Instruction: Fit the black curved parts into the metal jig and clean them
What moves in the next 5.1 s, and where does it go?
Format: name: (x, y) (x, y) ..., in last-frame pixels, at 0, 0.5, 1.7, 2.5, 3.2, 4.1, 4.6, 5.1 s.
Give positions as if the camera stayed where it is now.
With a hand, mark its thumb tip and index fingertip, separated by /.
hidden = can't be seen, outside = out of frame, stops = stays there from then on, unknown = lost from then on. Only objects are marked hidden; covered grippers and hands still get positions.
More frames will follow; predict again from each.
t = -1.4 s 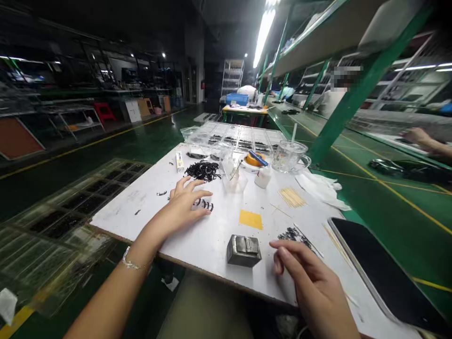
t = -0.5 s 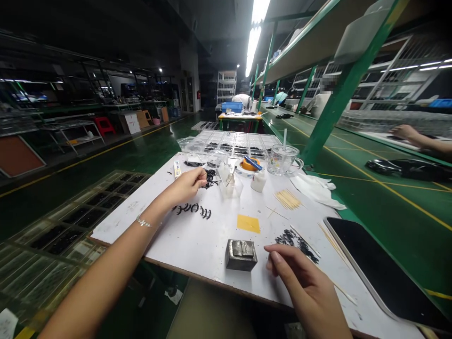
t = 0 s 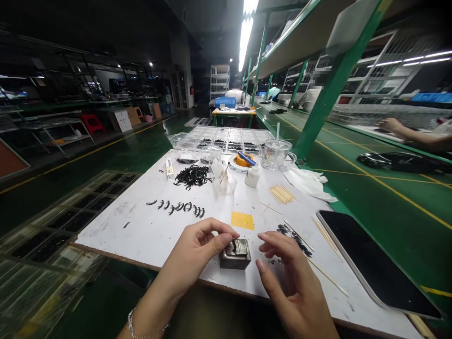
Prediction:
thin wooden stick: (271, 208) (271, 208) (271, 208) (266, 209) (261, 210) (271, 221) (267, 239) (259, 239)
left hand: (233, 231)/(230, 235) (239, 233)/(235, 243) (234, 254)/(236, 238) (236, 255)/(235, 239) stops
right hand: (263, 261)/(261, 239) (250, 272)/(237, 247) (252, 271)/(235, 245) (277, 211)/(265, 209) (260, 209)/(259, 209) (264, 221)/(269, 221) (263, 240)/(270, 238) (257, 240)/(263, 239)

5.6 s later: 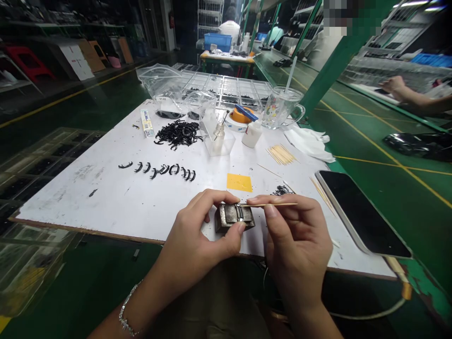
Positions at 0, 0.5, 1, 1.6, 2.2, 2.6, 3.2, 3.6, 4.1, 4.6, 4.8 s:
thin wooden stick: (270, 204) (269, 205) (270, 205) (256, 183) (294, 188) (274, 212) (273, 214) (273, 214) (310, 203) (287, 185) (281, 180)
right hand: (265, 206)/(275, 204) (266, 206)/(277, 204) (267, 206)/(277, 205) (254, 184)/(257, 184) (291, 189)/(303, 187) (270, 210)/(281, 209) (268, 213)/(278, 211) (270, 211)/(279, 210) (306, 202)/(326, 202) (276, 174)/(267, 175) (272, 176)/(264, 177)

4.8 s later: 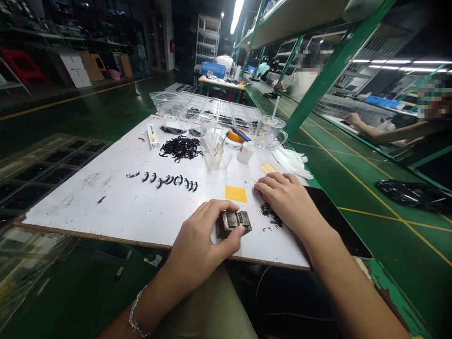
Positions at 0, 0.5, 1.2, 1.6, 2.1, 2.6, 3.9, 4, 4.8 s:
thin wooden stick: (271, 193) (262, 185) stops
left hand: (236, 226)/(237, 211) (237, 226)/(238, 211) (264, 259)/(273, 244) (258, 258)/(265, 247) (259, 266)/(262, 275) (266, 293)/(272, 279) (230, 213)/(233, 218) (231, 212)/(233, 216) (233, 216)/(237, 220)
right hand: (263, 189)/(256, 190) (256, 225)/(240, 219) (306, 225)/(303, 217) (299, 227)/(294, 222) (291, 250)/(285, 240) (272, 274)/(268, 278) (240, 226)/(234, 206) (238, 226)/(233, 208) (239, 227)/(233, 212)

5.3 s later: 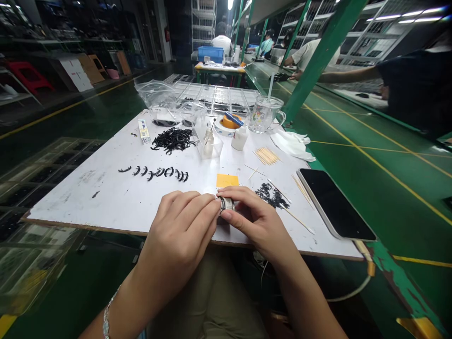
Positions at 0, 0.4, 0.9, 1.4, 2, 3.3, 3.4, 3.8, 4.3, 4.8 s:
left hand: (212, 213)/(221, 203) (207, 211)/(217, 203) (210, 211)/(221, 203) (222, 259)/(238, 253) (258, 239)/(255, 228) (239, 248)/(248, 240) (237, 244)/(244, 240) (226, 236)/(232, 235) (209, 209)/(216, 209) (214, 207)/(220, 210)
right hand: (220, 212)/(217, 197) (221, 211)/(217, 196) (220, 211)/(216, 196) (313, 195)/(299, 187) (300, 202)/(297, 195) (249, 240)/(241, 236) (247, 237)/(238, 235) (243, 241)/(231, 236) (228, 214)/(229, 192) (223, 210)/(217, 193)

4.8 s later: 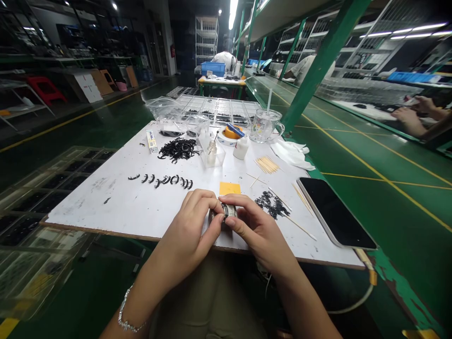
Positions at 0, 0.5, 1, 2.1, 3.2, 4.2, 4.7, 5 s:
left hand: (218, 214)/(224, 217) (215, 221)/(225, 217) (210, 226)/(224, 215) (211, 216)/(220, 205) (209, 226)/(219, 207) (214, 226)/(219, 196) (224, 215)/(227, 204) (224, 215)/(226, 205)
right hand: (226, 216)/(220, 200) (226, 217)/(220, 202) (224, 218)/(221, 203) (225, 218)/(221, 203) (225, 219)/(221, 203) (224, 218)/(221, 203) (233, 220)/(232, 194) (234, 163)/(237, 146)

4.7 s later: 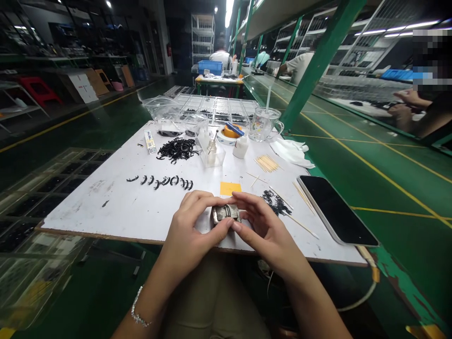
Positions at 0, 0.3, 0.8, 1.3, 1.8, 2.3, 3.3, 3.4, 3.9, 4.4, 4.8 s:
black curved part: (228, 211) (228, 211) (229, 210) (230, 211) (231, 212) (231, 213) (231, 211) (231, 210) (231, 211) (214, 196) (197, 186)
metal needle tool with dark end: (213, 142) (213, 142) (213, 141) (282, 115) (266, 204) (263, 200) (233, 119) (226, 120) (212, 141) stops
left hand: (226, 217)/(229, 205) (226, 216)/(228, 207) (226, 216)/(227, 207) (227, 216)/(227, 206) (229, 219)/(226, 204) (230, 219)/(227, 204) (229, 218)/(228, 207) (229, 218)/(227, 206) (228, 218)/(228, 206) (208, 202)/(209, 192) (193, 188)/(199, 185)
right hand: (235, 221)/(234, 194) (235, 164)/(238, 146) (209, 137)/(213, 141) (283, 113)/(268, 120) (275, 196)/(268, 201) (272, 195)/(266, 199) (235, 117)/(229, 123) (228, 119)/(224, 126) (214, 142)/(222, 118) (258, 204)/(269, 187) (265, 209)/(273, 196)

